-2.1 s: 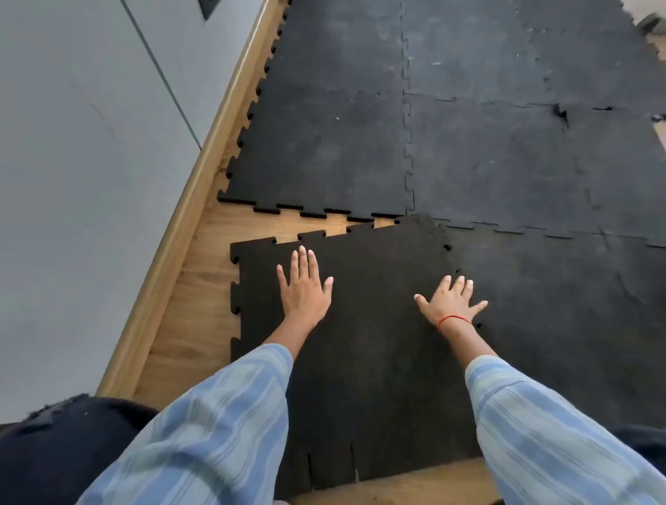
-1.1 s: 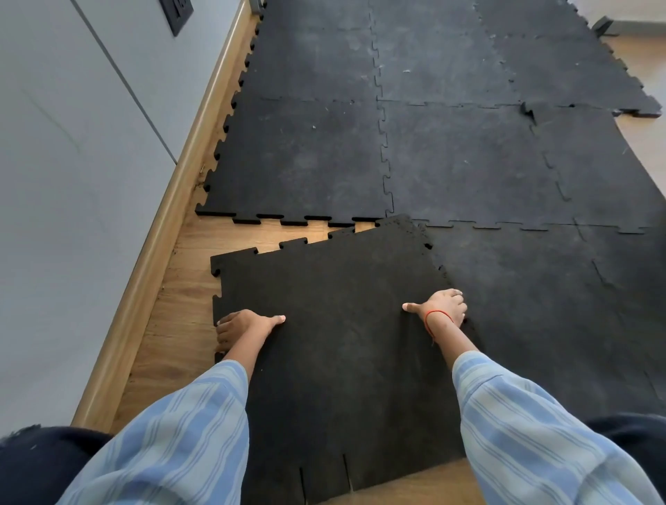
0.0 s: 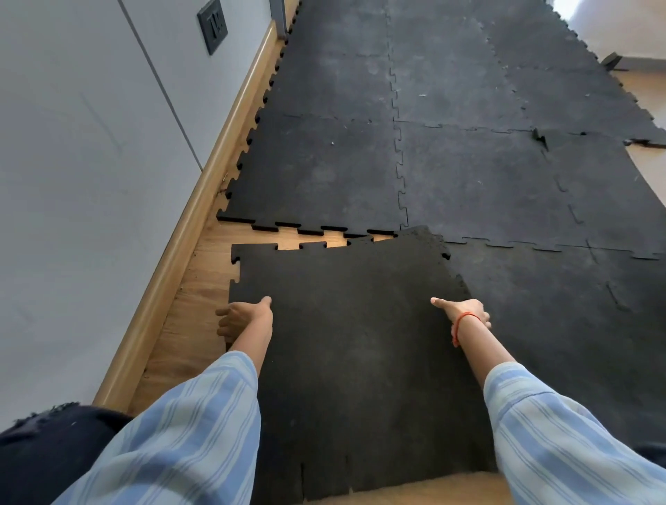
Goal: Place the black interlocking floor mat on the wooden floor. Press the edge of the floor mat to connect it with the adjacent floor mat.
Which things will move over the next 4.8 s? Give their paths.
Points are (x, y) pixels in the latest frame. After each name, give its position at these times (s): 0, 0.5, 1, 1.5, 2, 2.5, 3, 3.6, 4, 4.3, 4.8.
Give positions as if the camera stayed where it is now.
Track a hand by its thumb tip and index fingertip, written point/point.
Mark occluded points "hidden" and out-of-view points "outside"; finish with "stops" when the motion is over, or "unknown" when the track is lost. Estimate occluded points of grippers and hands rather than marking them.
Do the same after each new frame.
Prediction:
black interlocking floor mat: (354, 352) (326, 336) (309, 316) (303, 321) (307, 319) (299, 314) (295, 308) (306, 314) (307, 318) (304, 321) (299, 317)
left hand: (268, 298)/(223, 312) (244, 256)/(200, 265) (242, 252)/(207, 258) (306, 326)/(287, 273) (317, 268)/(299, 237) (295, 265)/(277, 222) (295, 257)/(264, 213) (299, 262)/(276, 218) (298, 263)/(274, 219) (293, 266)/(269, 222) (295, 267)/(276, 222)
right hand: (430, 297)/(464, 311) (410, 310)/(432, 333) (392, 288)/(411, 293) (386, 330)/(400, 318) (374, 271)/(387, 270) (368, 310)/(400, 275) (366, 284)/(408, 265) (364, 291)/(413, 272) (369, 286)/(414, 275) (365, 286)/(410, 276) (333, 250)/(365, 220)

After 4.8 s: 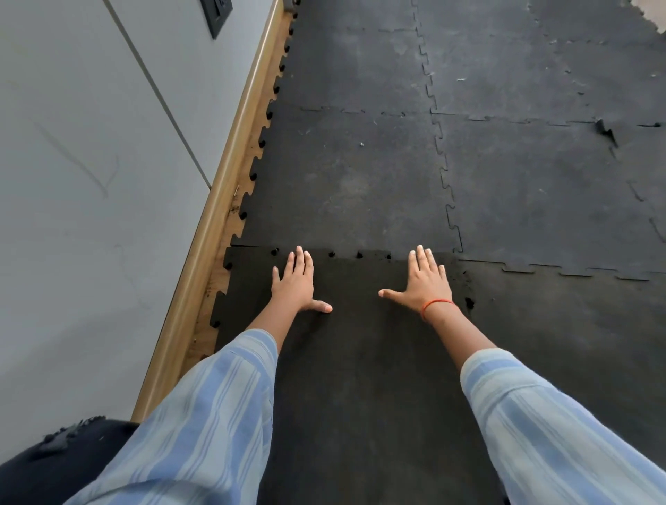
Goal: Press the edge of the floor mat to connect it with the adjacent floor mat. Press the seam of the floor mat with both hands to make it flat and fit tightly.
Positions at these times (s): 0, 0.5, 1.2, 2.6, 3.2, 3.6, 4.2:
left hand: (330, 309)/(304, 251) (331, 309)/(329, 249) (339, 310)/(346, 255) (359, 323)/(362, 257) (362, 319)/(337, 250) (320, 300)/(271, 251) (384, 324)/(365, 263)
right hand: (379, 290)/(415, 248) (404, 301)/(440, 254) (400, 291)/(383, 253) (386, 303)/(382, 251) (389, 308)/(391, 260) (389, 307)/(412, 262) (397, 305)/(439, 266)

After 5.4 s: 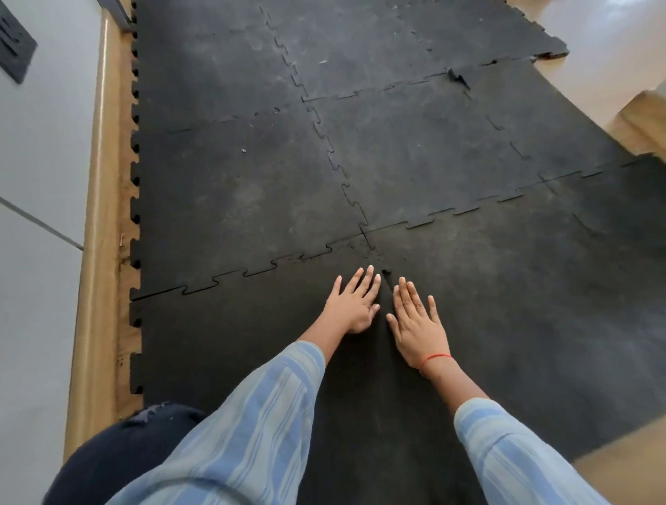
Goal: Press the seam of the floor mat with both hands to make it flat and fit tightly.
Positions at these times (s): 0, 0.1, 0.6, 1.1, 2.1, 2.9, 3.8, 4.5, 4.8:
left hand: (376, 303)/(376, 274) (381, 312)/(381, 282) (386, 310)/(383, 276) (385, 310)/(382, 274) (386, 319)/(399, 289) (401, 329)/(389, 274) (430, 369)/(408, 304) (366, 295)/(364, 266) (356, 286)/(355, 258)
right hand: (390, 314)/(398, 285) (393, 328)/(405, 296) (387, 332)/(403, 301) (385, 339)/(403, 308) (384, 342)/(406, 312) (399, 365)/(415, 335) (416, 432)/(453, 403) (375, 328)/(386, 298) (367, 301)/(375, 274)

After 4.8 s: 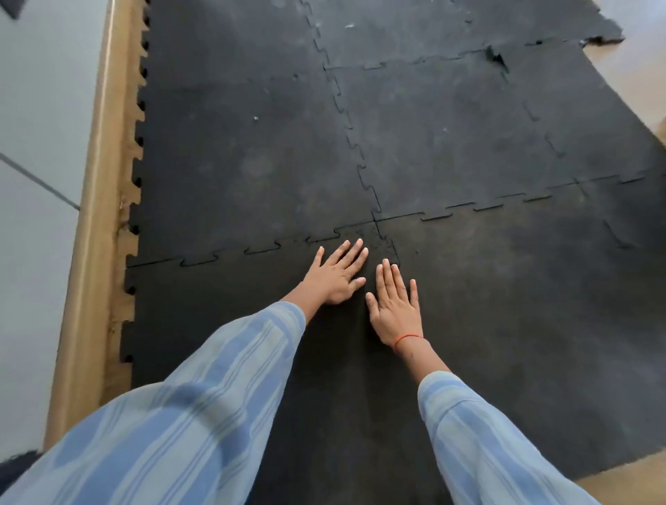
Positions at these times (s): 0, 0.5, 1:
left hand: (362, 277)/(364, 247) (308, 267)/(293, 233) (231, 282)/(159, 257)
right hand: (371, 294)/(382, 266) (338, 254)/(351, 228) (282, 271)/(295, 233)

